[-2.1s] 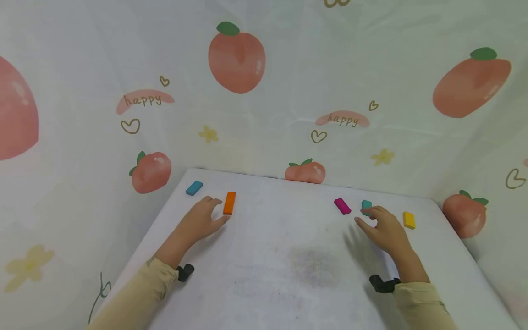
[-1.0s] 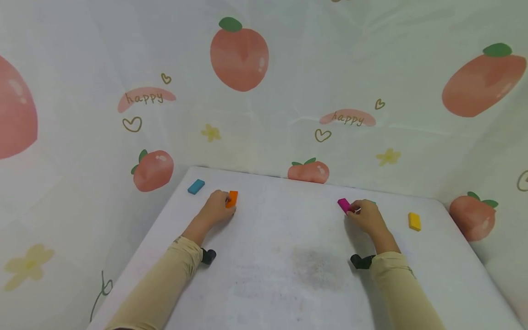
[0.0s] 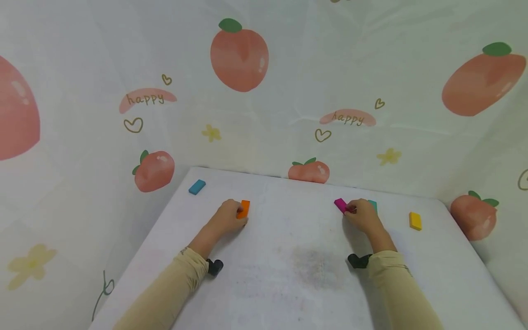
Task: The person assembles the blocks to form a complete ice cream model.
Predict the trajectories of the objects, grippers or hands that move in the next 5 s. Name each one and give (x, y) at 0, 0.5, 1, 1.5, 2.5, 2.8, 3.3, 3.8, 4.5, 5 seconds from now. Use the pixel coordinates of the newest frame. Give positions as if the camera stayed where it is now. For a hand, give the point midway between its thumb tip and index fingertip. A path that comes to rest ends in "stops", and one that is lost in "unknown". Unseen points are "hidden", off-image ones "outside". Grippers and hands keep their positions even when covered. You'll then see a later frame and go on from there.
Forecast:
long orange block: (243, 211) (258, 224) (271, 238) (280, 251) (283, 262) stops
magenta block: (342, 205) (331, 209) (317, 213) (302, 221) (291, 232) (290, 233) (289, 235) (287, 240) stops
left hand: (242, 217) (256, 232) (269, 248) (278, 264) (279, 228) (282, 229) (282, 236) (280, 242) stops
right hand: (345, 212) (334, 215) (321, 219) (307, 227) (297, 238) (297, 238) (293, 240) (291, 245) (296, 241) (349, 205)

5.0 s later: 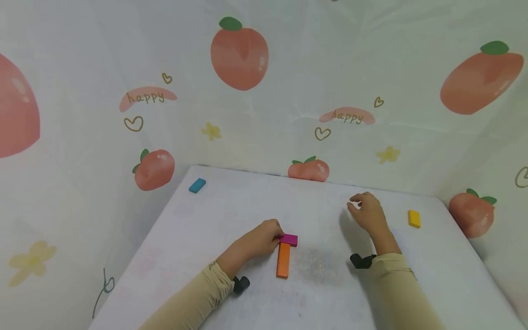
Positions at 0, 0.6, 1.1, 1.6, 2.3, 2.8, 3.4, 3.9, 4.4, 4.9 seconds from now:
teal block: (371, 206) (371, 206) (371, 206) (360, 205) (327, 208) (310, 213) (300, 217) (297, 219) (294, 221) (291, 225)
left hand: (280, 241) (280, 241) (281, 241) (280, 242) (280, 242) (280, 242) (285, 226) (290, 218) (288, 220) (283, 225)
right hand: (349, 203) (372, 211) (370, 211) (360, 210) (329, 214) (313, 219) (304, 224) (302, 224) (300, 226) (295, 230)

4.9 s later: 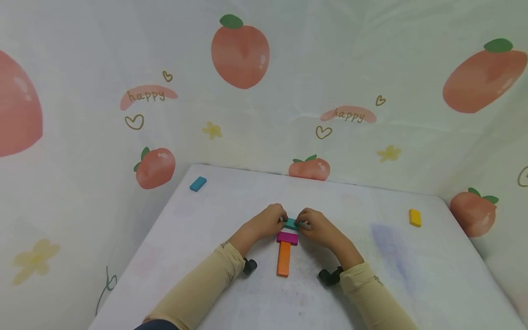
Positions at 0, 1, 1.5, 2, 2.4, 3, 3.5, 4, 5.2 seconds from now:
yellow block: (415, 217) (415, 217) (415, 217) (415, 217) (415, 217) (414, 215) (413, 214) (414, 214) (398, 211)
right hand: (295, 229) (292, 234) (294, 232) (331, 213) (365, 212) (408, 218) (414, 222) (416, 222) (403, 219)

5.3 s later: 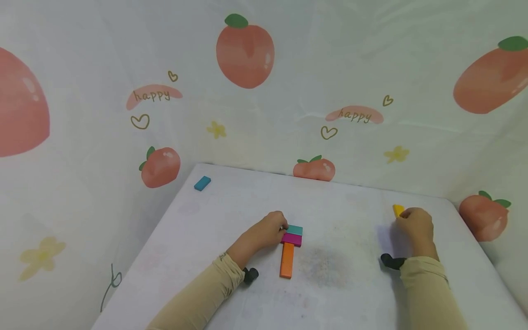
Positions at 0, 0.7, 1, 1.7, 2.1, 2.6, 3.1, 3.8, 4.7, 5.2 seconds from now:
yellow block: (399, 212) (353, 205) (334, 205) (304, 211) (300, 214) (297, 216) (295, 218) stops
left hand: (285, 232) (285, 232) (285, 232) (285, 232) (287, 221) (292, 213) (289, 215) (286, 220) (284, 220) (255, 204)
right hand: (404, 220) (356, 214) (337, 214) (307, 220) (303, 222) (301, 224) (298, 225) (297, 229) (294, 238) (294, 238)

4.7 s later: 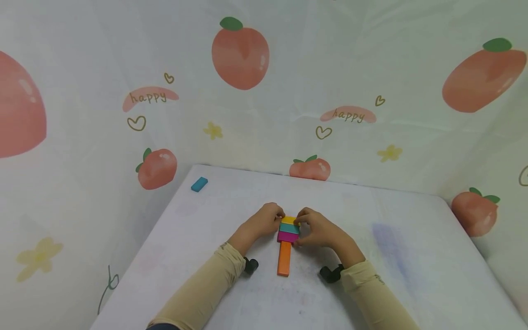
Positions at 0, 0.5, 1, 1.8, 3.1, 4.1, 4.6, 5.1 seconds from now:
blue block: (199, 184) (199, 184) (200, 184) (201, 184) (249, 191) (284, 205) (291, 209) (291, 211)
left hand: (280, 219) (252, 204) (208, 186) (194, 188) (242, 195) (278, 208) (283, 213) (284, 216)

